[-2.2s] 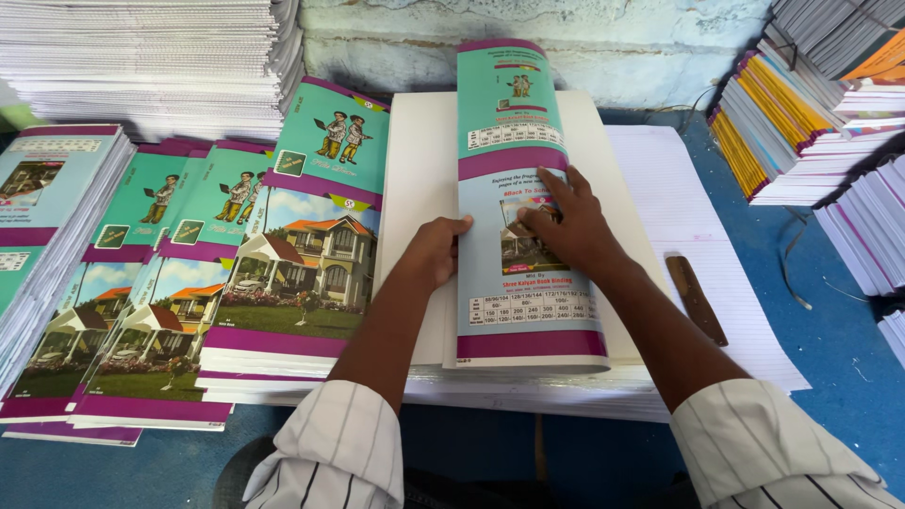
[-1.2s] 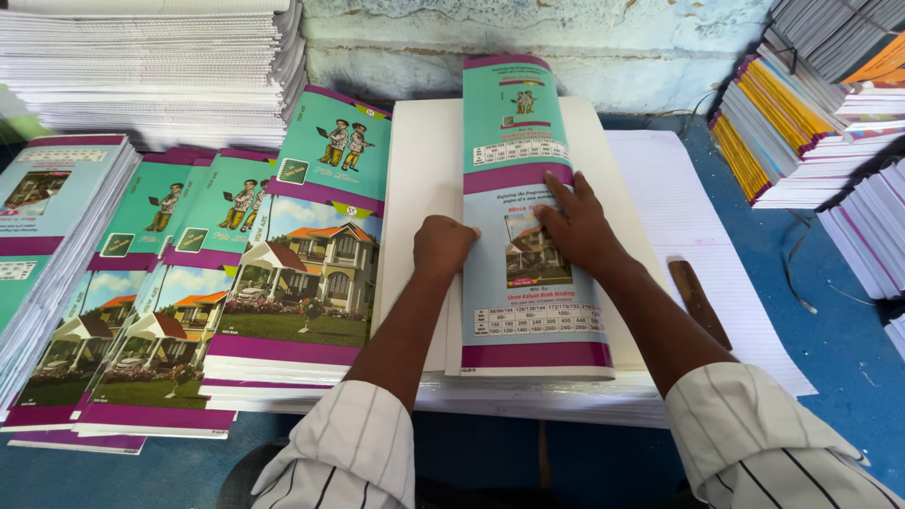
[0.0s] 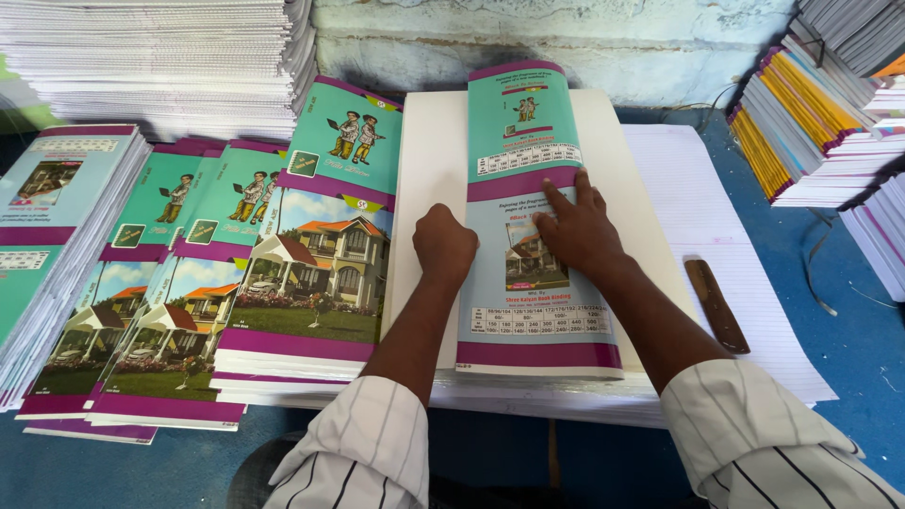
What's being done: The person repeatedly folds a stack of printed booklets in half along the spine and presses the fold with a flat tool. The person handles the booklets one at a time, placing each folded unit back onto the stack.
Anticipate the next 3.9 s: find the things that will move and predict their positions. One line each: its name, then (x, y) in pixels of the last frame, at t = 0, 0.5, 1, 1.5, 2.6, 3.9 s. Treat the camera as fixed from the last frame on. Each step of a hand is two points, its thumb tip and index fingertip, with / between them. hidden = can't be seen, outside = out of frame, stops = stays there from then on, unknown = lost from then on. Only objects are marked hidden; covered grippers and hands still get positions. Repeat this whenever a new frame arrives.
flat brown wooden folding tool: (715, 305) (715, 305) (715, 305) (715, 305) (713, 308) (583, 238)
left hand: (471, 238)/(453, 231) (472, 228)/(473, 217) (500, 249)/(495, 231) (520, 268)/(508, 217) stops
right hand: (537, 218)/(547, 182) (535, 220)/(545, 186) (535, 225)/(545, 194) (534, 229)/(545, 197) (696, 296)/(714, 277) (599, 251)/(572, 222)

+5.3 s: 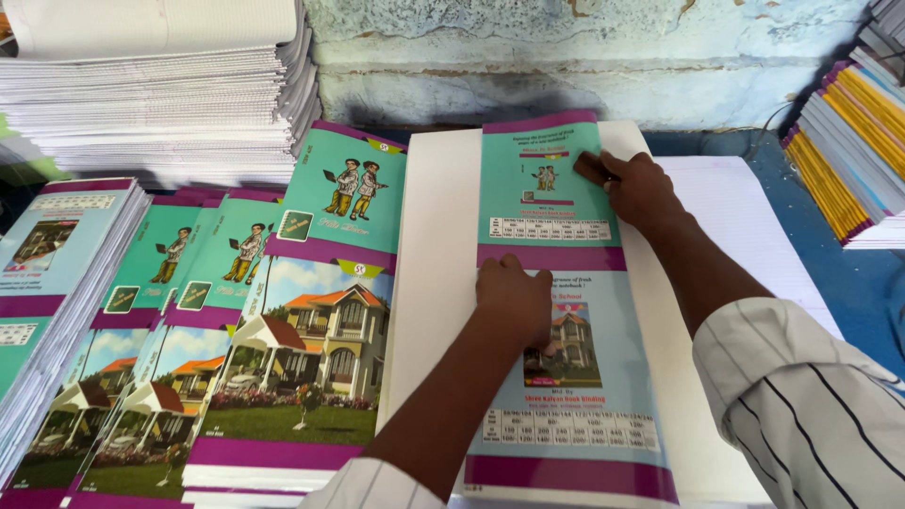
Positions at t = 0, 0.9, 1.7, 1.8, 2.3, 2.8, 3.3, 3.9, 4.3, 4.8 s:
flat brown wooden folding tool: (600, 173) (595, 138) (603, 213) (606, 232) (616, 319) (633, 403) (663, 483) (682, 436) (755, 363) (778, 375)
left hand: (548, 360)/(531, 286) (547, 365)/(526, 292) (546, 353)/(528, 286) (547, 352)/(528, 285) (541, 350)/(528, 283) (537, 348)/(528, 279) (538, 349)/(528, 277) (536, 351)/(528, 285) (536, 348)/(530, 286) (555, 339)/(536, 300)
right hand: (608, 185)/(603, 152) (601, 151)/(603, 123) (609, 226)/(599, 192) (612, 243)/(600, 211) (628, 325)/(603, 288) (649, 404)/(610, 373) (690, 480)/(640, 449) (697, 448)/(663, 401) (759, 362)/(758, 319) (767, 362)/(781, 349)

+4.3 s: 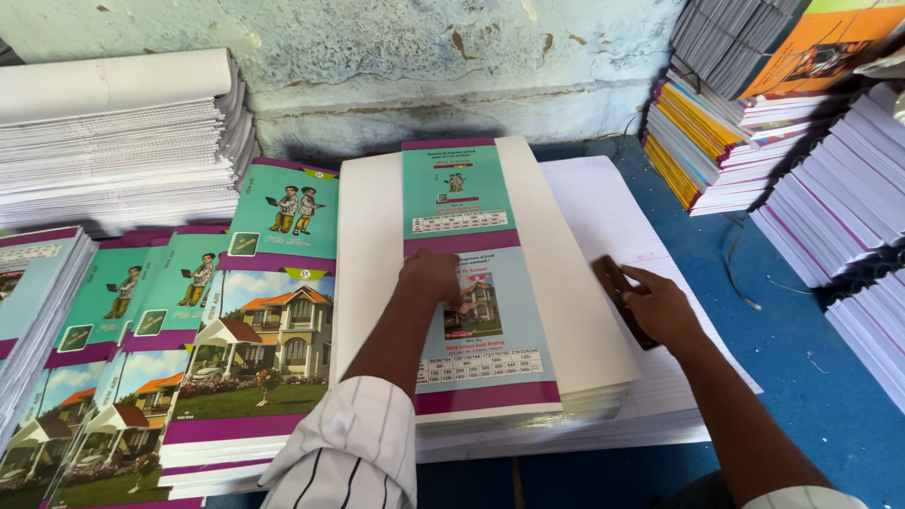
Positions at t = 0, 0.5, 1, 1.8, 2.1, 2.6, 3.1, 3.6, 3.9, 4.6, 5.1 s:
teal and purple printed booklet cover: (470, 262) (464, 261) (465, 261) (368, 256) (347, 256) (297, 255) (267, 273) stops
printed booklet cover with white inside: hidden hidden hidden (495, 319) (495, 319) (495, 319) (495, 319) (495, 319) (495, 319) (481, 323) (478, 310)
flat brown wooden folding tool: (624, 298) (644, 307) (639, 295) stops
left hand: (460, 313)/(452, 267) (474, 303)/(457, 277) (538, 310)/(490, 264) (428, 260)/(409, 281) (381, 240)/(369, 265) (261, 246)/(266, 270) (192, 305)/(189, 288) (293, 321)/(275, 298) (381, 330)/(335, 305) (384, 331)/(333, 304) (350, 303)/(330, 304)
right hand: (628, 298)/(625, 268) (636, 299)/(647, 289) (600, 294)/(602, 288) (597, 298)/(601, 294) (599, 297)/(601, 296) (598, 297)/(599, 294) (596, 298)/(600, 294) (599, 302)/(603, 299) (592, 303)/(602, 305) (596, 304)/(603, 279) (604, 301)/(601, 290)

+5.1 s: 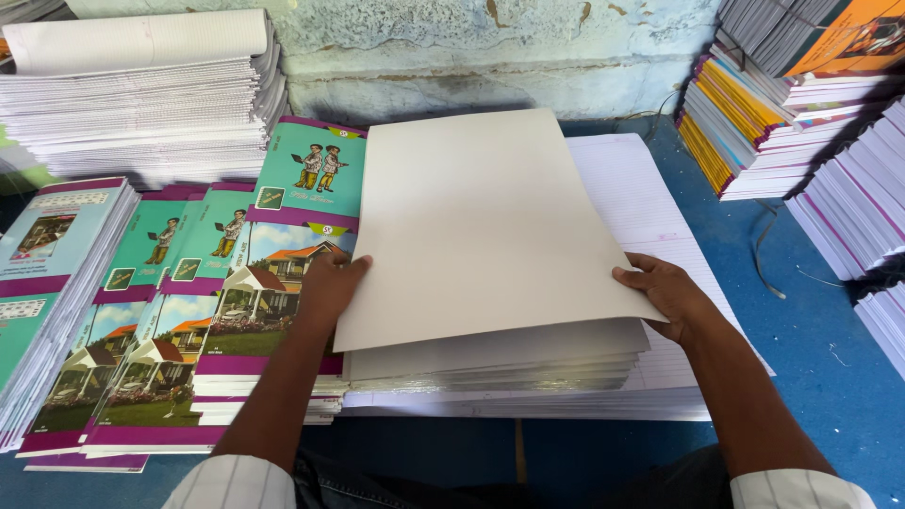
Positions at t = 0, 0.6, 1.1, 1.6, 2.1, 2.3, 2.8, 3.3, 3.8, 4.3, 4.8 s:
printed booklet cover with white inside: (484, 226) (493, 235) (522, 235) (543, 230) (538, 229) (525, 228) (488, 229) (452, 216) (419, 196) (405, 189) (404, 197)
left hand: (369, 260)/(351, 262) (387, 280)/(365, 263) (410, 278)/(383, 258) (434, 276)/(401, 248) (442, 274)/(410, 259) (443, 272)/(412, 261) (445, 271)/(414, 256) (459, 253)/(463, 254) (469, 230)/(467, 247) (437, 228)/(450, 240) (424, 234)/(438, 240)
right hand: (617, 270)/(616, 261) (620, 279)/(630, 250) (652, 279)/(659, 247) (685, 246)/(675, 239) (657, 220)/(635, 204) (632, 215)/(628, 197) (572, 242)/(564, 202) (500, 273)/(498, 232) (474, 282)/(475, 250) (477, 206)/(496, 169) (483, 207)/(491, 180)

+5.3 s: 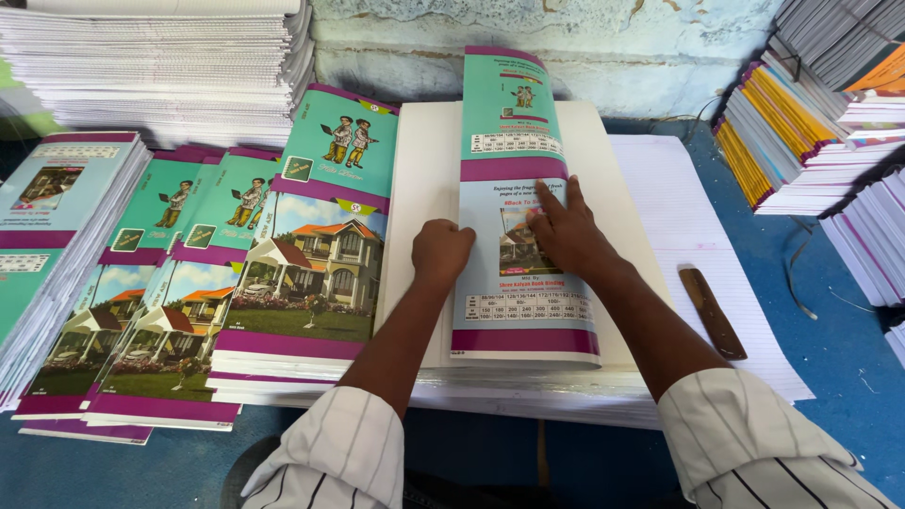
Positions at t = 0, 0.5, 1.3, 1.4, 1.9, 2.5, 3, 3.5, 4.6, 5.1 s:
left hand: (467, 237)/(460, 246) (465, 246)/(444, 234) (459, 249)/(443, 238) (461, 249)/(443, 239) (458, 249)/(446, 243) (449, 246)/(443, 242) (448, 245)/(443, 243) (465, 240)/(460, 238) (495, 259)/(483, 222) (496, 258)/(483, 225)
right hand: (532, 216)/(541, 184) (525, 220)/(532, 189) (524, 212)/(542, 169) (523, 214)/(543, 172) (524, 221)/(544, 180) (521, 225)/(541, 184) (520, 227)/(540, 187) (518, 229)/(537, 189) (516, 235)/(538, 199) (560, 222)/(565, 204)

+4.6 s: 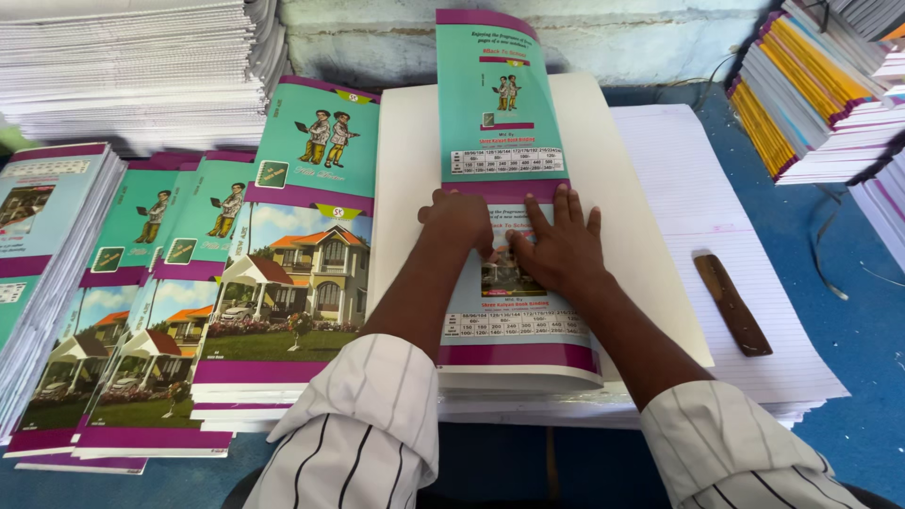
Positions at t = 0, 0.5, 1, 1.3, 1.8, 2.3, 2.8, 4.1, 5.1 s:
flat brown wooden folding tool: (731, 304) (731, 304) (731, 304) (734, 308) (671, 194) (558, 188) (559, 212) (568, 247) (558, 160)
left hand: (489, 262)/(475, 222) (490, 261)/(475, 225) (494, 264)/(479, 233) (497, 264)/(478, 233) (505, 265)/(478, 226) (503, 266)/(478, 225) (499, 263)/(479, 219) (501, 261)/(481, 217) (508, 268)/(479, 207)
right hand: (511, 235)/(532, 194) (557, 218)/(562, 196) (701, 267)/(706, 257) (718, 304)/(733, 292) (679, 206)/(680, 198) (590, 193)/(570, 184) (592, 222)/(571, 212) (588, 256)/(564, 229) (580, 181)/(561, 158)

